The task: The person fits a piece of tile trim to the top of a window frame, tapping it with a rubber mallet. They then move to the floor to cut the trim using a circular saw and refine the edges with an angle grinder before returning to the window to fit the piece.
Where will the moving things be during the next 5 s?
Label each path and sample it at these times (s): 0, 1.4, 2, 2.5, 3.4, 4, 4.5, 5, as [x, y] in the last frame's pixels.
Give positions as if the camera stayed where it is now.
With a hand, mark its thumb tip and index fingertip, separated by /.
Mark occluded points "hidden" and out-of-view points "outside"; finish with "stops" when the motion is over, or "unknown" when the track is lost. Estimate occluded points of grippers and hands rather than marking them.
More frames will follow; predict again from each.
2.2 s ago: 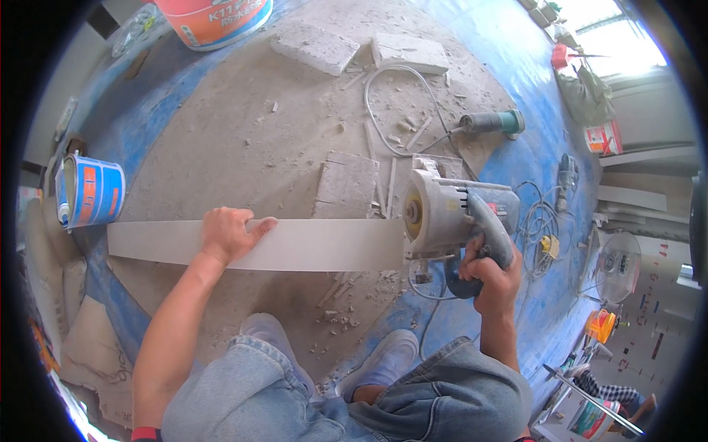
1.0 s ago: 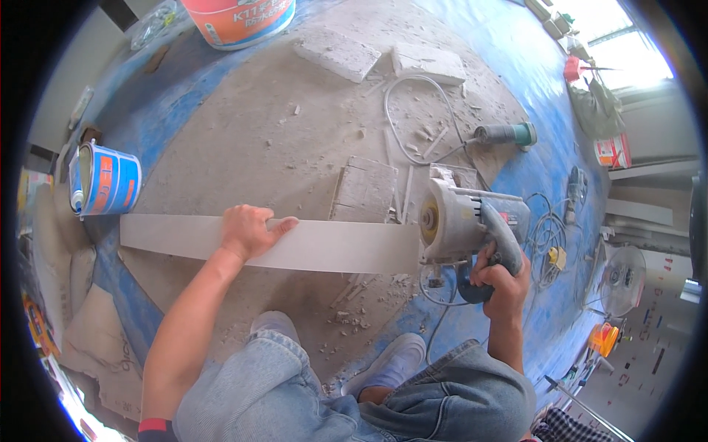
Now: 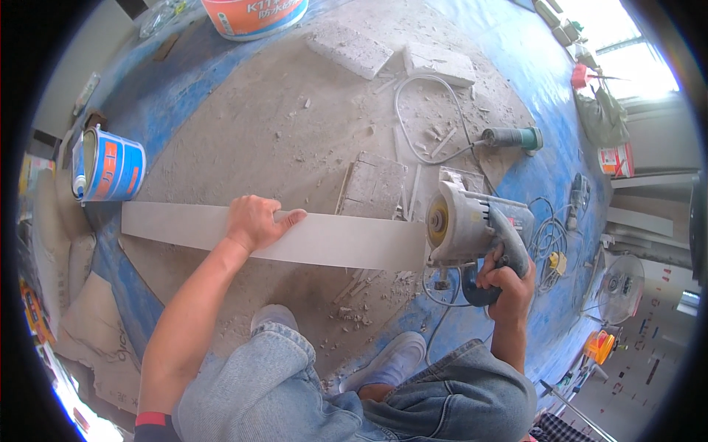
long light grey tile strip: [285, 236] [284, 238] [280, 237] stops
grey handheld circular saw: [476, 229] [473, 240] [470, 245] [467, 249] [466, 262] [468, 267] [522, 293] [499, 339]
left hand: [305, 216]/[266, 223] [306, 214]/[269, 222] [307, 214]/[271, 221] [308, 214]/[270, 223] [310, 213]/[274, 222] [309, 214]/[274, 221] [296, 218]/[259, 225] [280, 217]/[244, 222]
right hand: [497, 273]/[494, 255] [499, 281]/[496, 263] [501, 283]/[496, 266] [500, 285]/[498, 268] [500, 290]/[497, 274] [503, 291]/[499, 278] [547, 309]/[545, 306] [517, 350]/[511, 350]

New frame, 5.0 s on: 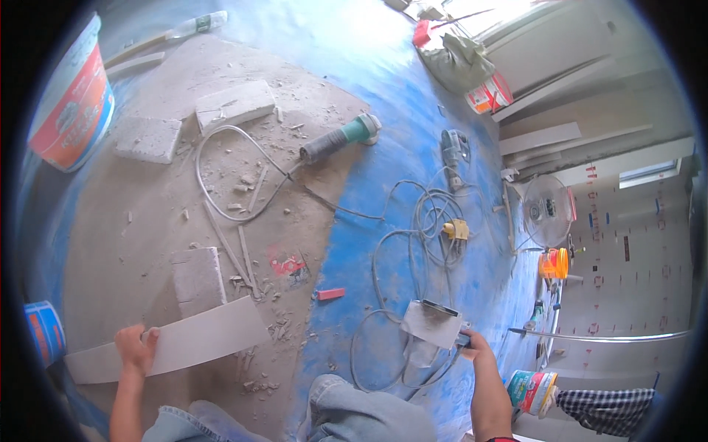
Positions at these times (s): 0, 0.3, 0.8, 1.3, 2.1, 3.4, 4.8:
long light grey tile strip: [163, 349] [164, 349] [165, 345] [162, 346] [145, 354] [145, 354] [152, 354]
green angle grinder: [341, 137] [341, 137] [341, 137] [341, 137] [356, 146] [372, 305] [327, 288]
left hand: [158, 329]/[140, 342] [155, 332]/[138, 343] [151, 325]/[134, 340] [154, 326]/[139, 338] [181, 387]/[157, 372] [338, 388]/[333, 386] [195, 350]/[183, 306]
right hand: [463, 327]/[456, 329] [469, 337]/[457, 341] [387, 357]/[393, 345] [397, 420]/[394, 421] [349, 137]/[351, 138] [368, 313]/[362, 280] [353, 299]/[327, 264]

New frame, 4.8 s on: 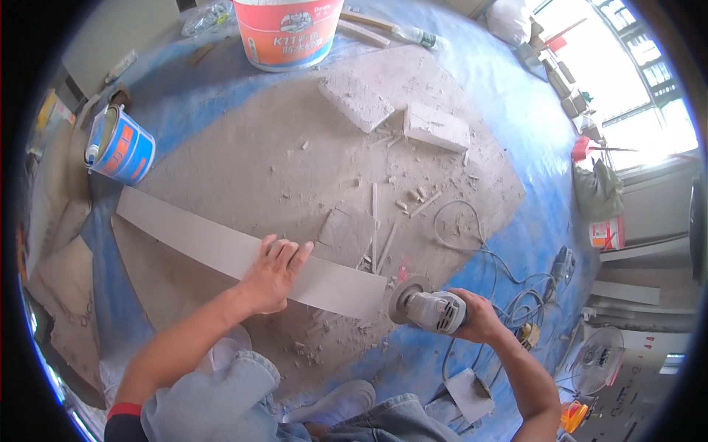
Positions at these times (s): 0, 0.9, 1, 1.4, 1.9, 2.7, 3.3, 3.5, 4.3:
long light grey tile strip: [246, 257] [259, 263] stops
green angle grinder: [438, 311] [425, 318] [425, 318] [420, 310] [419, 323] [418, 305] [418, 301] [419, 323] [417, 306]
right hand: [445, 332]/[446, 293] [436, 344]/[426, 309] [436, 344]/[425, 309] [430, 338]/[418, 305] [431, 347]/[415, 314] [427, 336]/[415, 304] [427, 335]/[415, 304] [427, 348]/[415, 316] [425, 339]/[411, 309]

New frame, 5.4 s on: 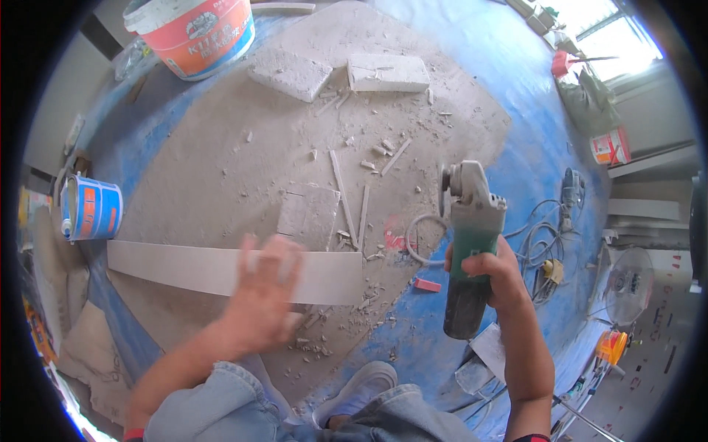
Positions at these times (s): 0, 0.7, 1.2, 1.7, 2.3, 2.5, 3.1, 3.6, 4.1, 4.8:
long light grey tile strip: [230, 272] [230, 272] [230, 272] [230, 272] [215, 287] [224, 277] outside outside hidden hidden
green angle grinder: [472, 249] [476, 259] [461, 235] [483, 164] [471, 156] [483, 157] [483, 157] [483, 157] hidden hidden
left hand: [292, 313]/[305, 259] [436, 357]/[435, 336] [450, 334]/[429, 296] [255, 313]/[235, 246] [219, 306]/[217, 253] [214, 298]/[224, 245] outside unknown
right hand: [469, 266]/[454, 237] [483, 264]/[464, 243] [444, 247]/[451, 237] [474, 177]/[478, 173] [460, 168]/[480, 164] [482, 193]/[502, 189] unknown

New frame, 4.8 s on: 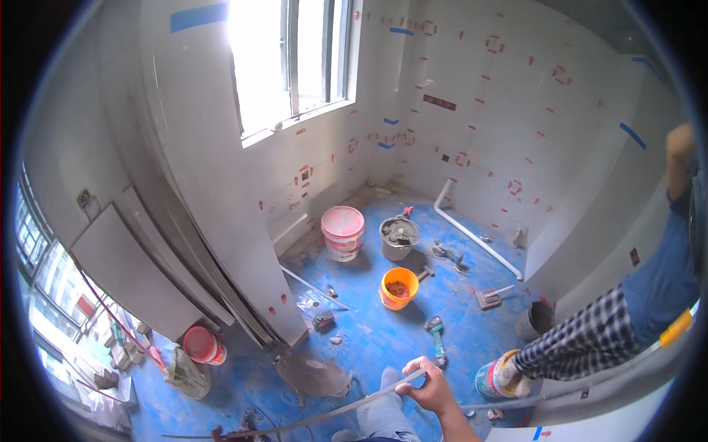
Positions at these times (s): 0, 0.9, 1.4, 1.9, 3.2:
long light grey tile strip: [315, 419] [339, 138] [302, 89] [267, 52] [220, 71]
left hand: [217, 424]/[228, 419] [354, 123]/[318, 94] [301, 78]/[292, 71] [304, 51]/[282, 46] [227, 48]/[226, 46]
right hand: [395, 387]/[410, 365] [354, 198]/[350, 210] [326, 178]/[328, 183] [299, 112]/[293, 113] [226, 99]/[218, 98]

